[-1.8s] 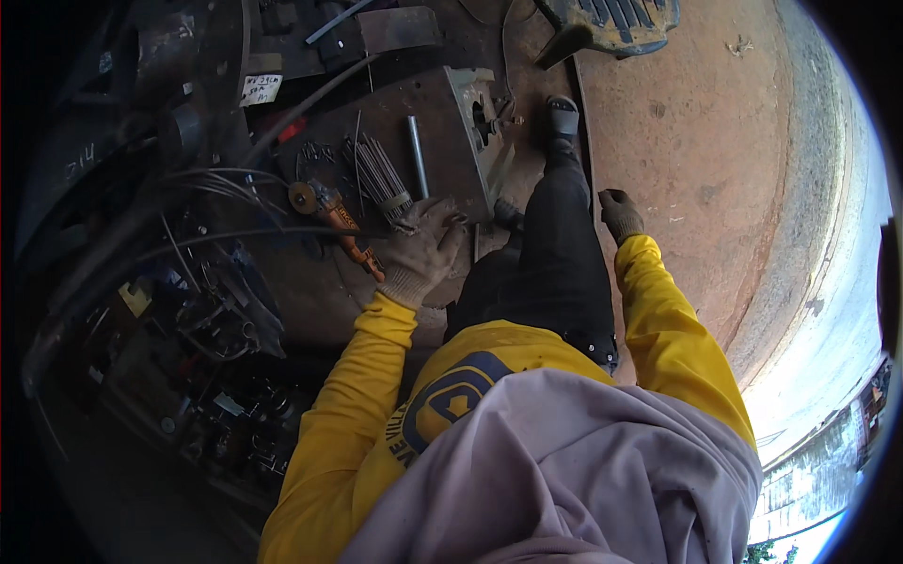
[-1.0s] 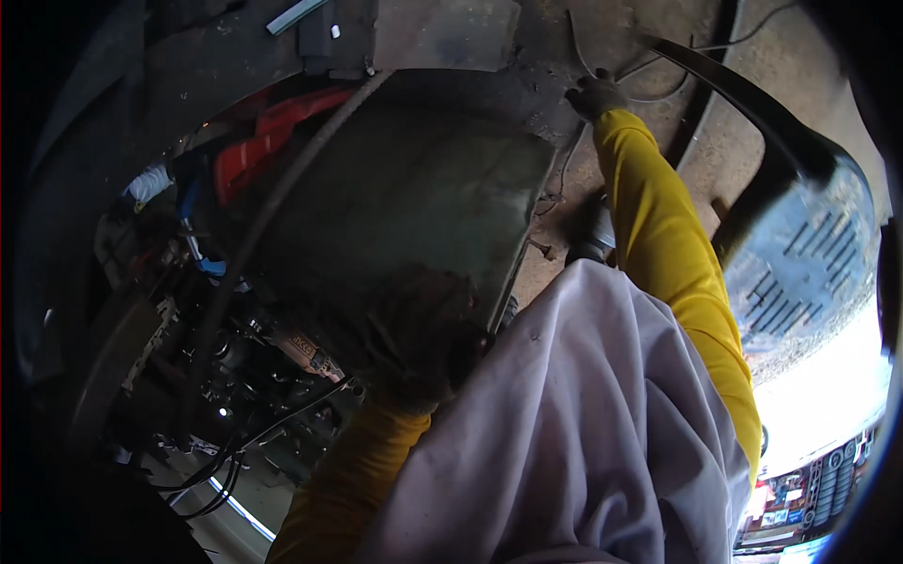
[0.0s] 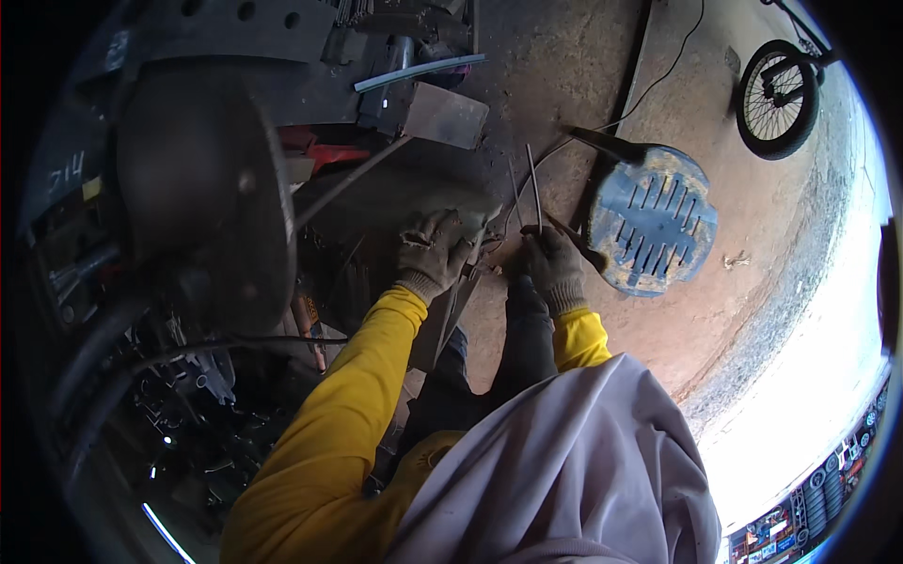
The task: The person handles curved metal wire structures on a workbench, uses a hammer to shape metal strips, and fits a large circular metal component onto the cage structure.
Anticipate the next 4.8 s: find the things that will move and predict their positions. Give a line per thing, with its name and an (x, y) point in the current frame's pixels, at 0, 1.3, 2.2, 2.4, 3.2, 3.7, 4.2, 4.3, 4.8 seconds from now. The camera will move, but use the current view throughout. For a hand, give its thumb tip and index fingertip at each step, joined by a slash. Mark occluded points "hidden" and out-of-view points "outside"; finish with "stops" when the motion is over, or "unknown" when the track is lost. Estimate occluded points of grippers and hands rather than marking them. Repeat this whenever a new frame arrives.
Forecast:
thin curved metal rod: (538, 214) (355, 488) (420, 549) (401, 554) (408, 549) (373, 513) (332, 503) (321, 492) (272, 462)
left hand: (469, 244)/(453, 219) (338, 444)/(336, 434) (411, 533)/(412, 521) (394, 536)/(393, 523) (396, 530)/(388, 522) (335, 537)/(329, 521) (299, 503)/(295, 489) (290, 489)/(289, 475) (253, 452)/(249, 436)
right hand: (527, 238)/(530, 226) (324, 484)/(321, 473) (330, 430)/(331, 420) (379, 416)/(379, 417) (412, 468)/(402, 463) (384, 443)/(377, 444) (292, 436)/(308, 439) (280, 430)/(294, 428) (245, 419)/(250, 407)

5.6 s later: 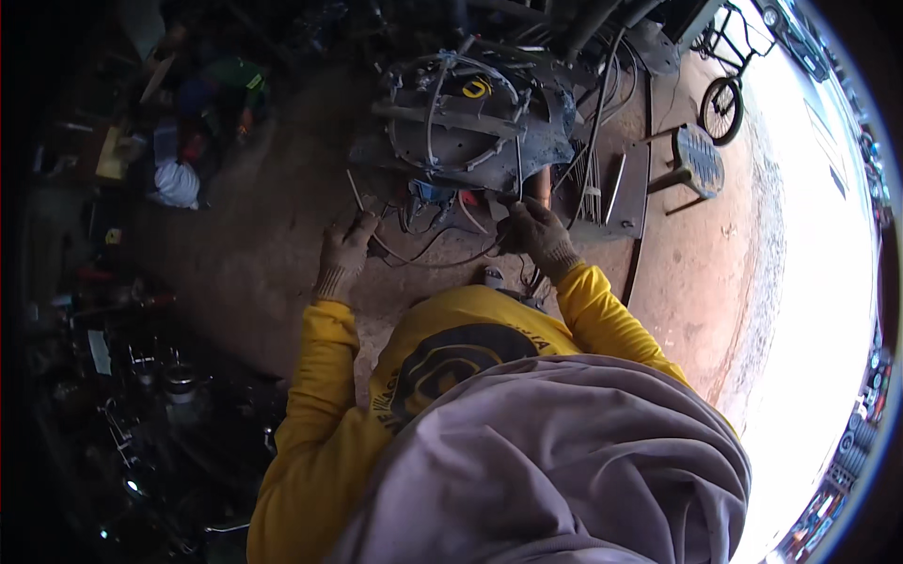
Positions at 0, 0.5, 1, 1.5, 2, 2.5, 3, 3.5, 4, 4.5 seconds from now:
thin curved metal rod: (440, 265) (405, 206) (413, 188) (424, 192) (423, 201) (428, 206) (435, 205) (427, 208) stops
left hand: (371, 215)/(371, 199) (393, 150)/(399, 144) (406, 124)/(407, 96) (419, 138)/(425, 120) (412, 128)/(418, 94) (409, 128)/(390, 90) (411, 134)/(394, 102) (423, 128)/(422, 102) (424, 128)/(435, 104) (433, 129)/(449, 114)
right hand: (513, 202)/(503, 203) (506, 187)/(514, 186) (504, 186)/(524, 178) (501, 183)/(514, 174) (510, 186)/(524, 178) stops

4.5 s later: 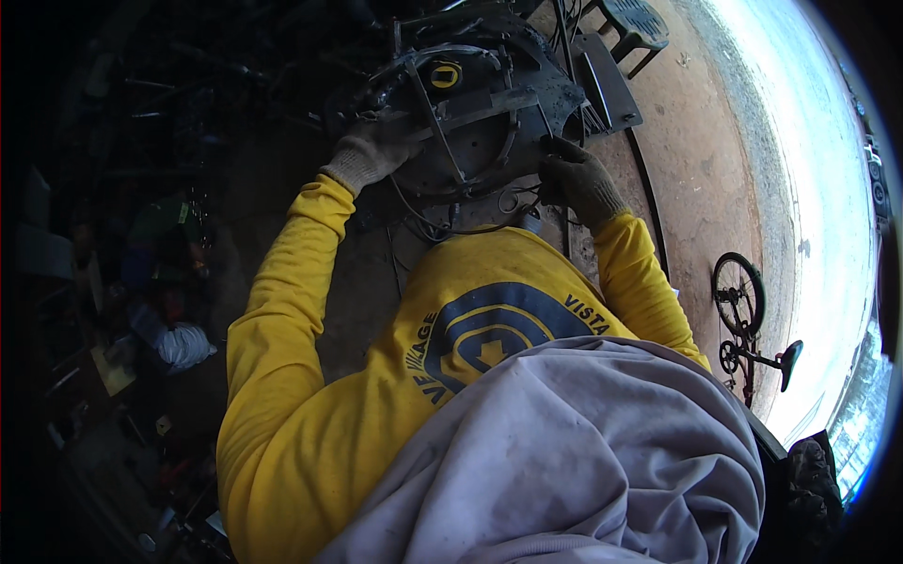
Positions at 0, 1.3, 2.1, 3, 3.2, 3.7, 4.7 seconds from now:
thin curved metal rod: (470, 233) (459, 193) (454, 199) (466, 197) stops
left hand: (417, 146)/(419, 120) (410, 146)/(400, 112) (409, 150)/(403, 116) (371, 161)/(366, 148) (378, 161)/(371, 147) (379, 159)/(356, 138) (394, 177)/(381, 167)
right hand: (544, 159)/(538, 142) (513, 112)/(512, 107) (511, 123)/(506, 116) (520, 123)/(512, 116) (521, 123)/(517, 114) (518, 118)/(516, 120) (516, 135)/(532, 153)

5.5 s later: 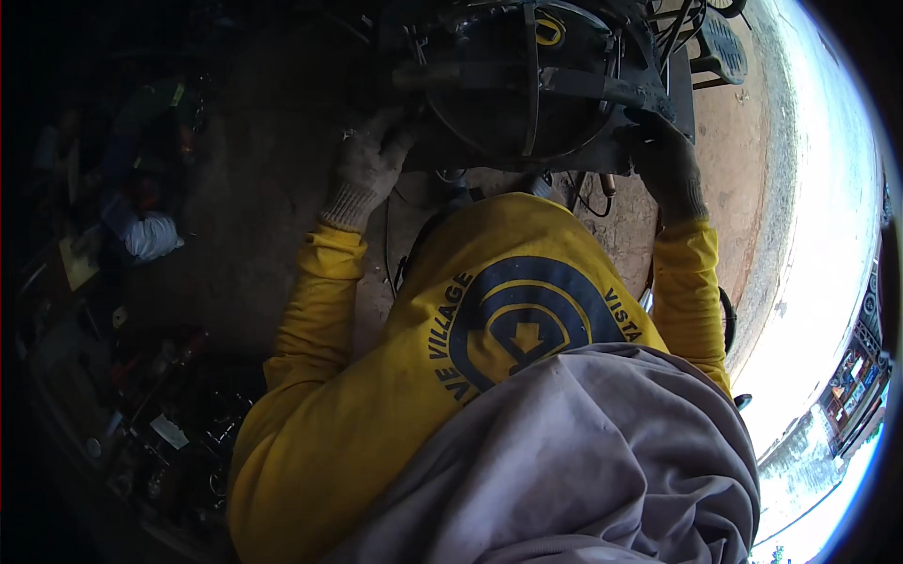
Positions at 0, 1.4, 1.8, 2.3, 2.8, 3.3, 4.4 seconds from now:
left hand: (426, 129)/(408, 110) (429, 89)/(407, 58) (424, 89)/(423, 58) (408, 135)/(409, 107) (478, 168)/(486, 129) (478, 162)/(434, 94) (478, 151)/(438, 88)
right hand: (616, 126)/(619, 124) (630, 89)/(634, 76) (618, 86)/(611, 71) (654, 167)/(671, 155) (606, 145)/(603, 132) (596, 140)/(599, 141) (585, 146)/(577, 148)

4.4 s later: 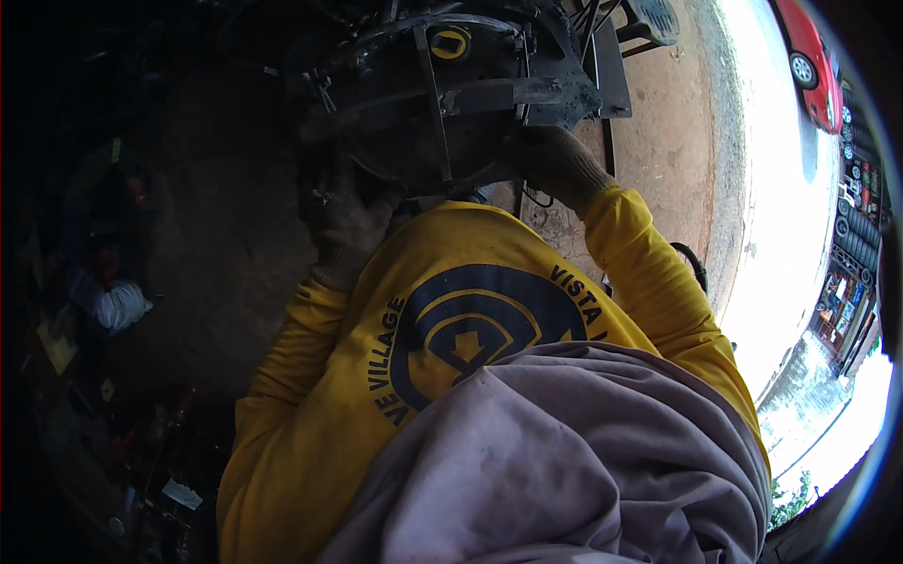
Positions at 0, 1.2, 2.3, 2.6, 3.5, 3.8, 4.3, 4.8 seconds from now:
thin curved metal rod: (440, 188) (438, 187) (446, 181) (449, 181) (443, 181) (428, 179) (401, 163) (399, 167)
left hand: (400, 183)/(347, 131) (397, 183)/(343, 128) (387, 173)/(353, 132) (378, 176)/(360, 137) (379, 193)/(355, 158) (501, 193)/(499, 171) (468, 154)/(461, 150) (471, 151)/(459, 151)
right hand: (510, 151)/(503, 154) (518, 141)/(519, 112) (515, 138)/(520, 120) (512, 142)/(516, 125) (552, 148)/(563, 122) (582, 189)/(594, 169) (591, 185)/(593, 169) (574, 192)/(574, 178)

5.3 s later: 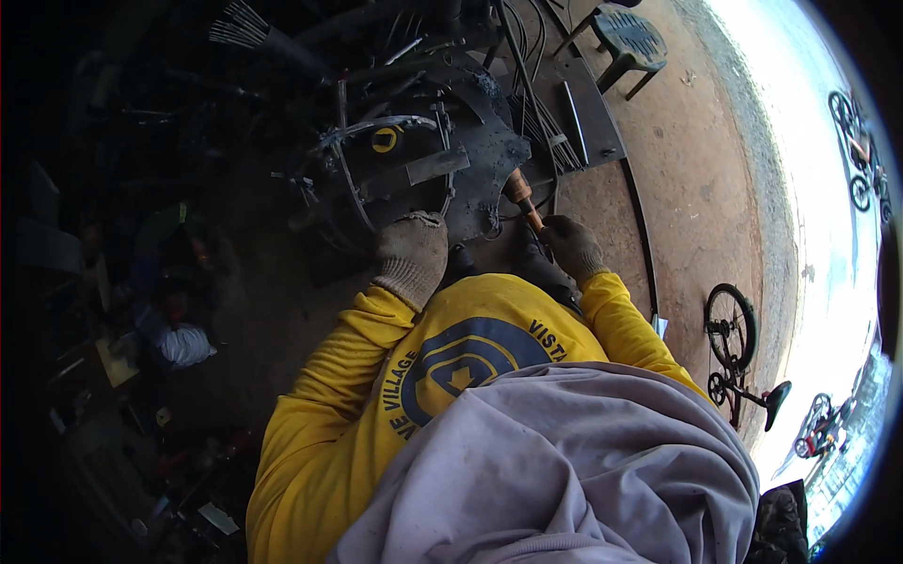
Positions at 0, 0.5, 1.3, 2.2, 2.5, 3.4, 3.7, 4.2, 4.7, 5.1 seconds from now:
thin curved metal rod: (381, 254) (380, 260) (388, 248) (390, 247) (393, 246) (428, 248) (450, 249) (459, 241) (475, 232) (469, 235)
short metal pipe: hidden hidden hidden (410, 46) (407, 16) (499, 210) (516, 247) (483, 239) (509, 226) (496, 234)
left hand: (432, 233)/(425, 233) (429, 246)/(424, 245) (429, 234)/(428, 233) (431, 232)/(430, 231) (432, 235)/(432, 235) (497, 194)/(504, 176) (484, 227)/(498, 220) (470, 223)/(497, 219) (494, 232)/(507, 213) (470, 219)/(493, 208)
right hand: (547, 230)/(547, 222) (480, 66)/(477, 54) (399, 52)/(386, 49) (431, 54)/(426, 48) (406, 24)/(408, 19) (536, 245)/(527, 201) (535, 224)/(511, 228) (513, 283)/(481, 234) (507, 258)/(503, 244) (521, 289)/(480, 268)

